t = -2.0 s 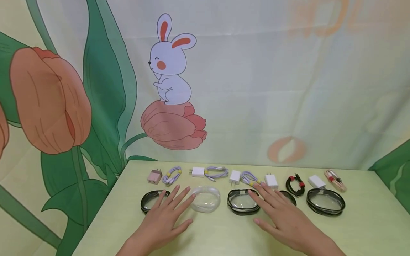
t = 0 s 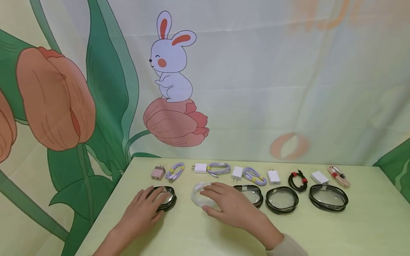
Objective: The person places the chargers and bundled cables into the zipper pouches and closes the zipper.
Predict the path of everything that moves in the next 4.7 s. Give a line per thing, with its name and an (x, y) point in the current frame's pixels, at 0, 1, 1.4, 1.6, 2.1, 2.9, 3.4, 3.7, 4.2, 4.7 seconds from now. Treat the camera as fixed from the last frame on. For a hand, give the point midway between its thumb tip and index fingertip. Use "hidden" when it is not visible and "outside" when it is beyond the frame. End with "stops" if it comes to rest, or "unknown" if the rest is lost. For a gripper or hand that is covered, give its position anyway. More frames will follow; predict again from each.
left hand: (167, 194) (163, 195) (164, 194) (164, 193) (157, 194) (164, 190) stops
right hand: (198, 191) (183, 179) (181, 176) (179, 174) (177, 173) (177, 169) stops

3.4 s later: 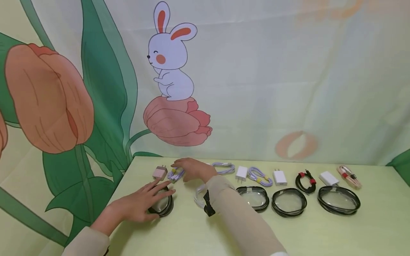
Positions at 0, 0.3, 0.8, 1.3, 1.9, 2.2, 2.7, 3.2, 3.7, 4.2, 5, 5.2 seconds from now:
bundled purple cable with yellow tie: (176, 174) (175, 174) (174, 175) (176, 175) (175, 174) (172, 171) (175, 167) (181, 172) (182, 178) (176, 184) (170, 196) (170, 196)
left hand: (167, 195) (168, 194) (166, 191) (166, 192) (166, 193) (166, 193) (166, 192) (167, 188) (167, 188) (166, 187) (164, 187) (161, 187)
right hand: (176, 169) (177, 167) (176, 167) (178, 169) (176, 169) (172, 167) (175, 162) (181, 168) (182, 174) (178, 181) (175, 188) (176, 189)

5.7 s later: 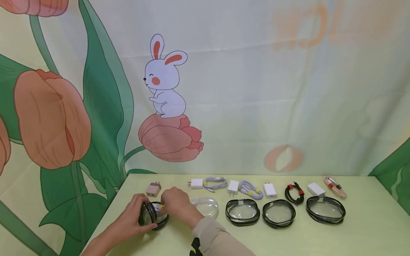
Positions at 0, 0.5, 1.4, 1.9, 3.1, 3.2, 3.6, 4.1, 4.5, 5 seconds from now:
bundled purple cable with yellow tie: (158, 208) (160, 209) (159, 213) (157, 213) (154, 217) stops
right hand: (162, 202) (161, 200) (164, 208) (161, 209) (159, 185) stops

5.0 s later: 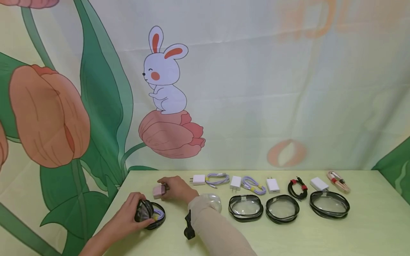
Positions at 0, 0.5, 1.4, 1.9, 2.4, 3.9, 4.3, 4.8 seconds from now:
clear zipper pouch with black trim: (150, 214) (150, 213) (154, 212) (154, 212) (155, 212) (157, 211) stops
bundled purple cable with yellow tie: (157, 213) (157, 214) (161, 212) (161, 213) (162, 213) (162, 217) (165, 216) (165, 215)
pink wall charger: (160, 191) (159, 191) (164, 185) (162, 192) (164, 198) (155, 210) stops
left hand: (153, 200) (153, 200) (157, 198) (157, 197) (158, 198) (160, 198) (162, 198) (164, 201)
right hand: (160, 183) (161, 183) (166, 179) (165, 185) (166, 191) (165, 205) (165, 198) (168, 194)

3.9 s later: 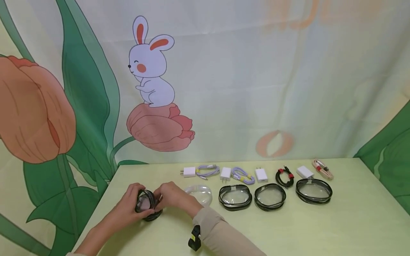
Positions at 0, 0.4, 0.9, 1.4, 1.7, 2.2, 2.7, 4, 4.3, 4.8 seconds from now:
bundled purple cable with yellow tie: (153, 210) (156, 209) (156, 208) (156, 193) (156, 198) (157, 198) (156, 198) hidden hidden hidden
pink wall charger: (146, 203) (147, 203) (148, 203) (151, 194) (149, 198) (150, 198) (150, 198) hidden hidden hidden
left hand: (151, 191) (153, 192) (155, 194) (147, 197) (148, 199) (153, 198) (152, 198) (155, 197) stops
right hand: (157, 199) (157, 192) (160, 188) (168, 177) (169, 178) (169, 191) (167, 189) (167, 188) (167, 189) (166, 193)

